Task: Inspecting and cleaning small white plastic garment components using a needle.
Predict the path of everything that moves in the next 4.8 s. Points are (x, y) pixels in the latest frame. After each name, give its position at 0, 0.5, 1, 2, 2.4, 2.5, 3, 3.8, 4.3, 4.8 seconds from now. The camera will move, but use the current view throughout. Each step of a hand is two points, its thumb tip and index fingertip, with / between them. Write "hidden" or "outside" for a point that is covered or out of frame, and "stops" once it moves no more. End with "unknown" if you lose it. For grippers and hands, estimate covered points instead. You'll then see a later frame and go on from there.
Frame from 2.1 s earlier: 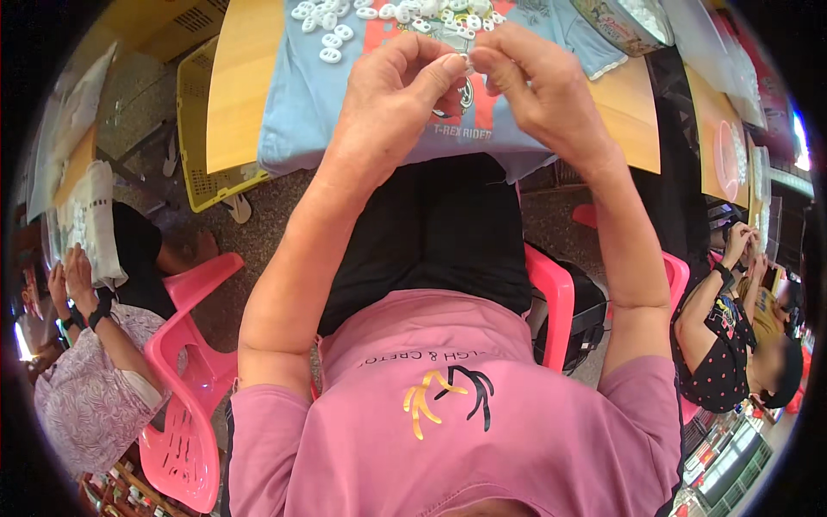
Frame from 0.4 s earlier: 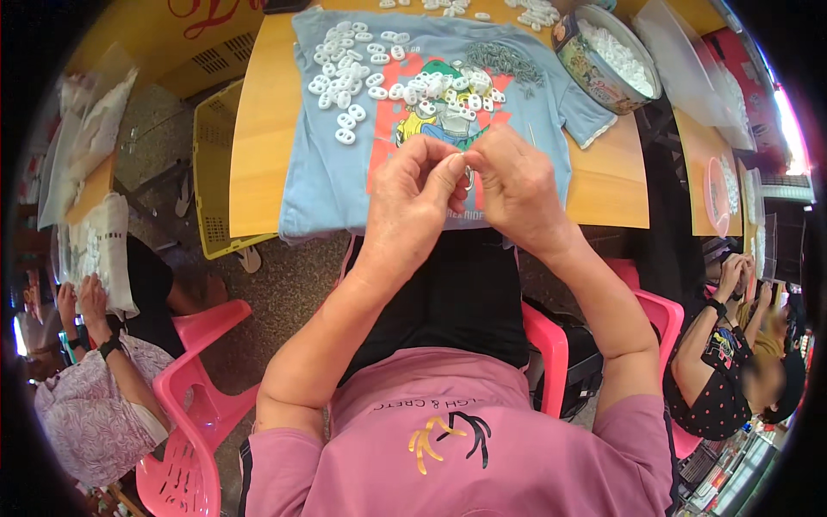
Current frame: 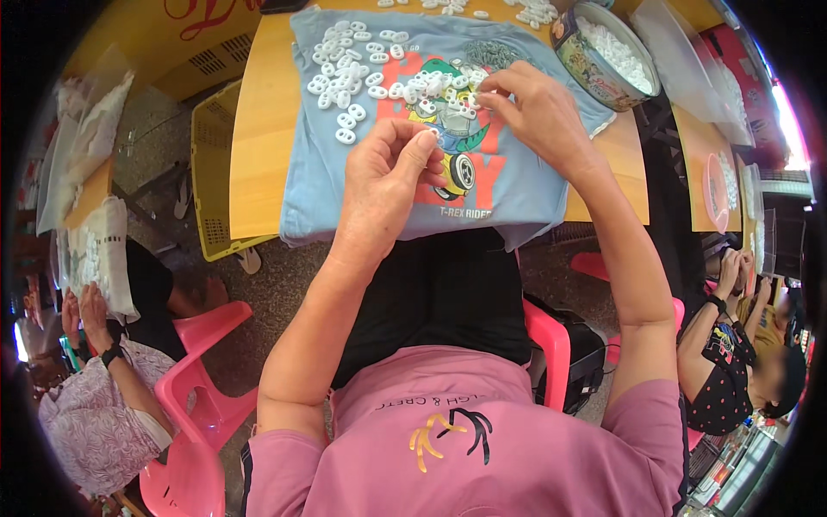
small white plastic two-hole insert: (433, 133) (425, 125) (448, 132) (447, 135) (448, 137) (446, 136) (452, 136) (459, 140) stops
white oval plastic two-hole shell: (474, 100) (475, 92) (482, 116) (479, 118) (472, 124) (468, 128) (463, 134) (487, 135) (487, 131) (472, 138)
left hand: (432, 133)/(434, 138) (428, 126)/(432, 129) (442, 133)/(451, 128) (441, 136)/(444, 137) (450, 142)/(448, 138) (449, 141)/(448, 138) (449, 138)/(451, 143) (458, 142)/(457, 145) stops
right hand: (489, 96)/(493, 88) (484, 102)/(480, 91) (493, 128)/(497, 106) (491, 130)/(485, 109) (487, 136)/(482, 115) (487, 137)/(480, 116) (483, 146)/(476, 123) (501, 142)/(486, 117) (503, 141)/(491, 113) (487, 151)/(478, 124)

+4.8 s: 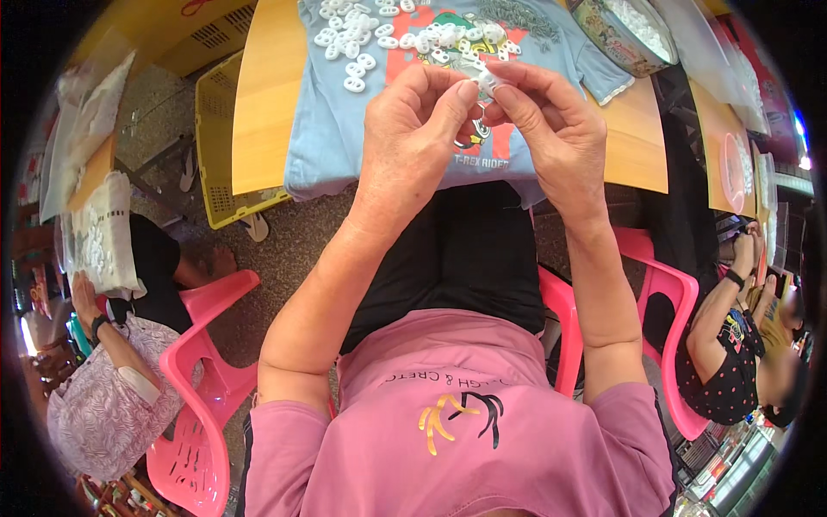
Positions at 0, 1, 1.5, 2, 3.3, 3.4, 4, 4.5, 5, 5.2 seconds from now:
white oval plastic two-hole shell: (487, 83) (463, 102) (454, 95) (191, 106) hidden hidden hidden hidden hidden hidden
small white plastic two-hole insert: hidden hidden hidden (502, 48) (473, 112) (474, 112) (472, 115) (466, 106) (465, 100) (468, 99)
tiny gray metal spring: hidden hidden hidden hidden hidden hidden hidden (544, 38) (541, 42) (514, 66)
left hand: (473, 86)/(471, 91) (451, 95)/(504, 97) (454, 90)/(491, 90) (201, 98)/(192, 92) (469, 114)/(469, 106) (467, 113)/(468, 106) (469, 116)/(466, 107) (460, 99)/(462, 98) (462, 97)/(460, 92) (464, 97)/(463, 89)
right hand: (504, 95)/(493, 69) (490, 108)/(483, 46) (487, 97)/(479, 43) (519, 49)/(520, 39) (554, 54)/(552, 47) (561, 50)/(556, 41) (549, 53)/(544, 42) (556, 42)/(546, 42) (557, 50)/(537, 42) (536, 72)/(513, 60)

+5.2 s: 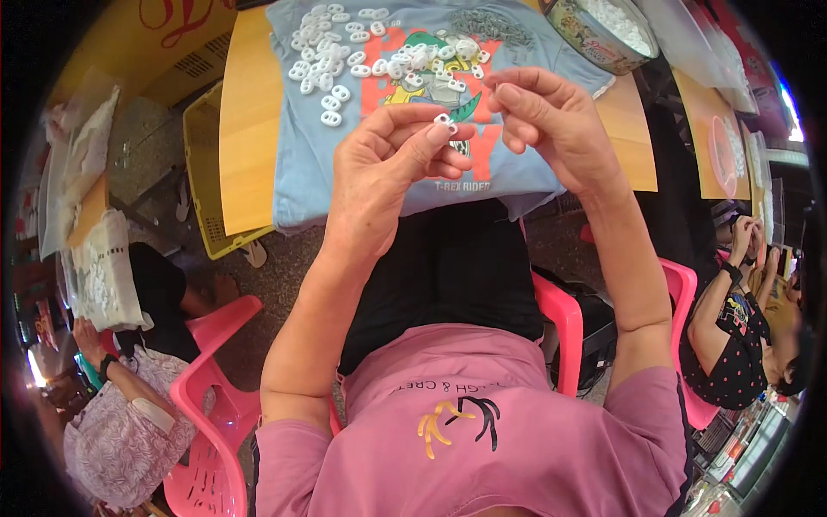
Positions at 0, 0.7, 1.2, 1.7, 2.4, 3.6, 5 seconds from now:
small white plastic two-hole insert: (445, 124) (457, 125) (451, 121) (449, 122) (445, 126) (439, 125) (455, 143)
tiny gray metal spring: (488, 84) (470, 114) (460, 118) (456, 120) (452, 124) (448, 127) hidden
left hand: (441, 124)/(440, 113) (456, 130)/(453, 125) (455, 128)/(450, 122) (449, 126)/(445, 127) (447, 130)/(442, 130) (439, 126)/(436, 128) (455, 145)/(455, 148)
right hand: (511, 89)/(488, 78) (489, 107)/(468, 104) (474, 120)/(461, 111) (466, 115)/(456, 106) (476, 116)/(470, 98) (461, 125)/(475, 115) (463, 147)/(476, 148)

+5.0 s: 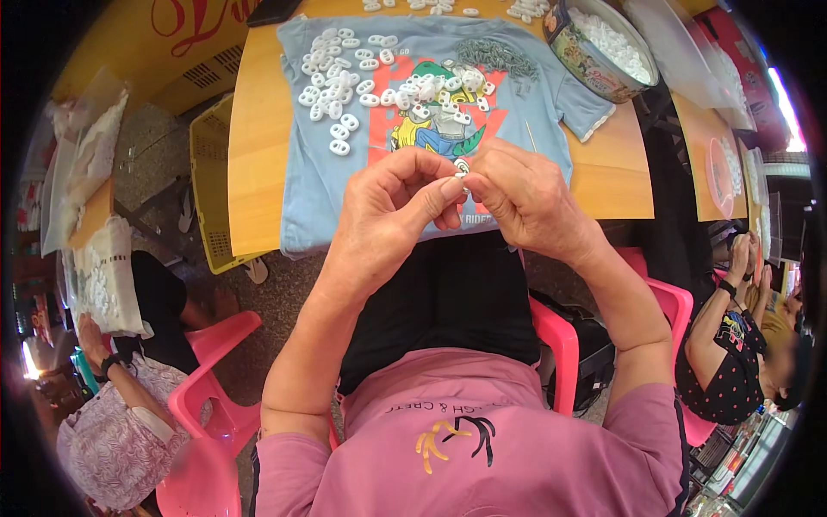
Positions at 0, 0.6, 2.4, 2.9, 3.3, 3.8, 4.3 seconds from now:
small white plastic two-hole insert: (460, 178) (425, 145) (421, 141) stops
white oval plastic two-hole shell: hidden hidden (446, 107) (445, 127) (444, 124) (441, 124) (432, 131)
left hand: (460, 181)/(460, 183) (422, 146)/(425, 146) stops
right hand: (468, 182)/(480, 183) (441, 121)/(452, 128) (455, 108)/(445, 101) (468, 131)/(451, 114) (460, 131)/(449, 112) (455, 137)/(447, 115) (447, 142)/(440, 120)

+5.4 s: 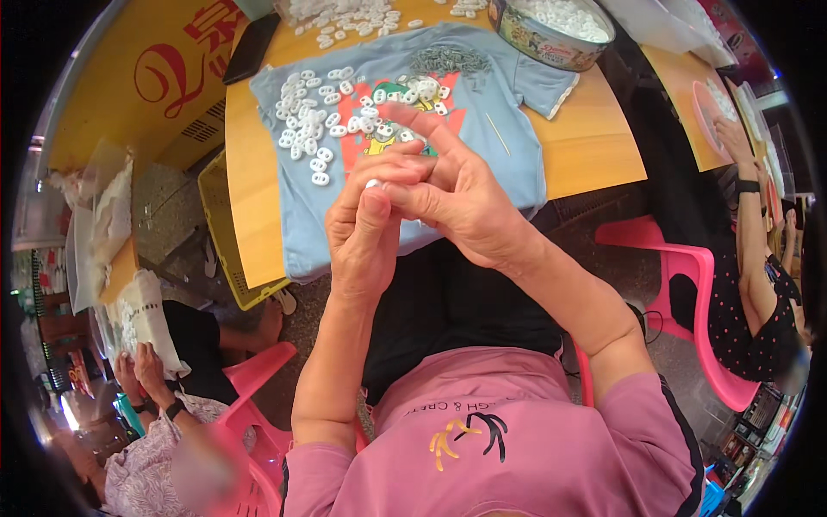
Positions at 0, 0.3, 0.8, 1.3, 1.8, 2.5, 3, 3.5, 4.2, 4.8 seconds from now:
white oval plastic two-hole shell: (373, 186) (287, 169) hidden hidden hidden hidden hidden hidden hidden hidden
small white plastic two-hole insert: hidden hidden hidden hidden hidden (422, 127) (434, 118) (448, 108) (439, 145) (453, 165)
tiny gray metal spring: hidden hidden hidden (473, 88) (457, 143) (459, 130) (458, 134) (459, 107) (447, 139) hidden
left hand: (369, 195)/(413, 162) (285, 170)/(298, 133) (198, 227)/(186, 225) (271, 181)/(248, 152) (439, 174)/(437, 156) (411, 131)/(414, 119) (423, 127)/(422, 121) (434, 121)/(436, 110) (441, 156)/(429, 141) (448, 173)/(443, 169)
right hand: (393, 184)/(393, 111) (428, 134)/(414, 100) (486, 89)/(490, 81) (483, 88)/(483, 79) (466, 138)/(470, 135) (472, 137)/(462, 125) (470, 139)/(462, 128) (471, 110)/(461, 108) (459, 145)/(452, 132) (474, 151)/(457, 145)

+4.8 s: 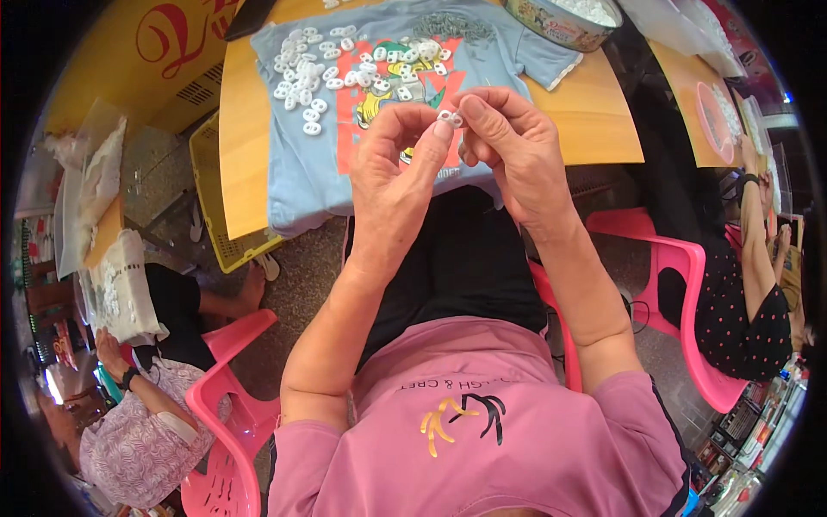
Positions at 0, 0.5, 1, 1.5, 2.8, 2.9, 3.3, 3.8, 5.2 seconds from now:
small white plastic two-hole insert: (450, 118) (451, 123) (448, 124) (450, 126) (459, 134) (462, 140) (453, 140) (427, 135) (392, 117)
left hand: (444, 123)/(440, 121) (448, 125)/(444, 125) (451, 129)/(445, 124) (448, 126)/(441, 130) (457, 137)/(455, 138) (460, 143)/(458, 140) (454, 140)/(452, 144) (430, 140)/(427, 139) (392, 120)/(394, 122)
right hand: (472, 104)/(455, 99) (474, 107)/(453, 108) (469, 109)/(455, 108) (466, 119)/(470, 112) (478, 135)/(481, 132) (479, 139)/(482, 137) (471, 135)/(477, 137) (444, 133)/(451, 129) (449, 57)/(437, 55)

